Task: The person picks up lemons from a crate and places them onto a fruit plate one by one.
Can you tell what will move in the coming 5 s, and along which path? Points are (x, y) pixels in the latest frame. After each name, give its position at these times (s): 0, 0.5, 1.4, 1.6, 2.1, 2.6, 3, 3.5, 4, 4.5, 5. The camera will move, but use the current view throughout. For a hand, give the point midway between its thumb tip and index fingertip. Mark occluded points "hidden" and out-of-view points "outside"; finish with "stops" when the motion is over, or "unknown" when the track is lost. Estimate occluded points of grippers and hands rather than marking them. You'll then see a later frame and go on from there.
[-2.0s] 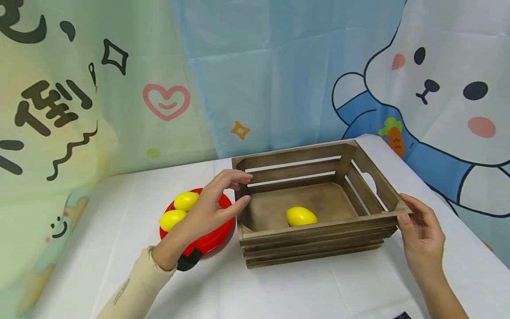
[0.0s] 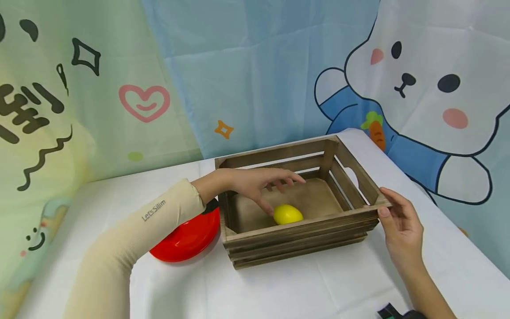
yellow lemon: (288, 214) (288, 214) (288, 215) (284, 216) (280, 218) (270, 221) (269, 220) (277, 212) (285, 197) (282, 197) (279, 204)
left hand: (299, 197) (301, 203) (297, 214) (295, 215) (292, 220) (280, 225) (282, 224) (291, 216) (303, 205) (303, 202) (302, 206)

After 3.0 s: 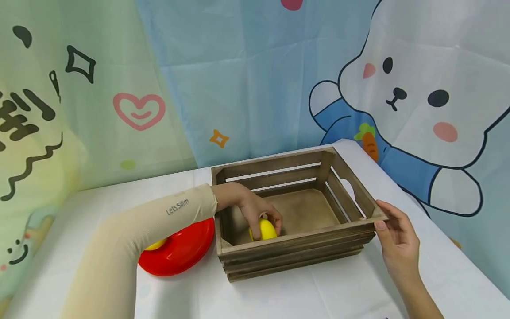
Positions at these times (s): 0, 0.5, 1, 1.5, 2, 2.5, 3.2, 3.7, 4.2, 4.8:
yellow lemon: (265, 230) (273, 222) (281, 208) (278, 207) (275, 215) (275, 224) (215, 229) (176, 218) (186, 224) (192, 229)
left hand: (278, 234) (287, 227) (300, 215) (299, 212) (299, 217) (301, 225) (244, 226) (202, 207) (209, 216) (213, 223)

